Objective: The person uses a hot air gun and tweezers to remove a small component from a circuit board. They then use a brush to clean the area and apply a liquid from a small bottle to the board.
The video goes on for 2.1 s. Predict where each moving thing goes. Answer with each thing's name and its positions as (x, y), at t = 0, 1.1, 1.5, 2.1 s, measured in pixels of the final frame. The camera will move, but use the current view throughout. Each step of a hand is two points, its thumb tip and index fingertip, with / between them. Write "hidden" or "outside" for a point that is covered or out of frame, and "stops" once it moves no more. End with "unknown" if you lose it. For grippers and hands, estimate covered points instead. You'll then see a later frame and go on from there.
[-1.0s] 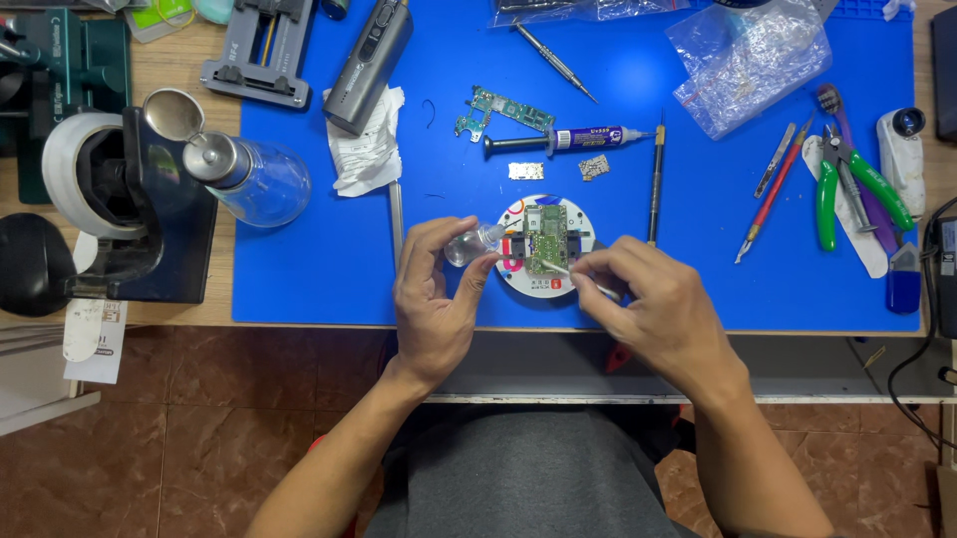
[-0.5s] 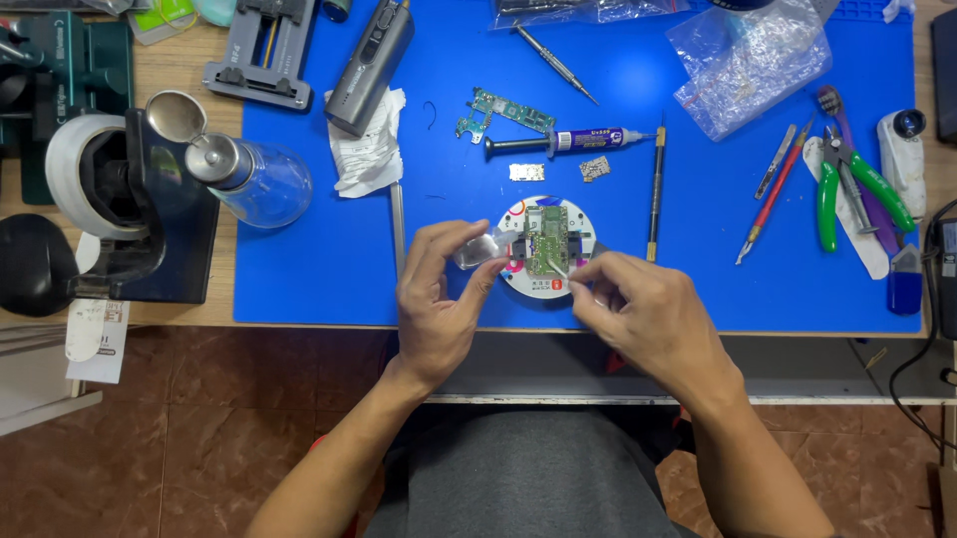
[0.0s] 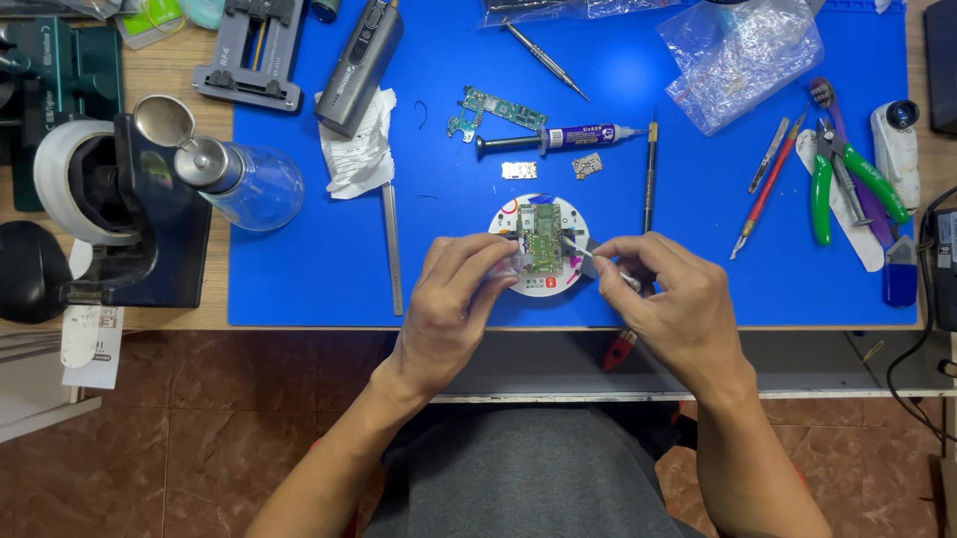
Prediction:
small clear needle-tip bottle: (501, 265) (473, 245) stops
white cotton swab: (589, 256) (562, 291) (560, 290) (561, 264)
left hand: (510, 277)/(518, 241) (487, 258)/(483, 219) (469, 255)/(468, 219) (479, 255)/(472, 216)
right hand: (597, 260)/(595, 258) (570, 298)/(573, 295) (563, 303)/(568, 302) (566, 282)/(570, 283)

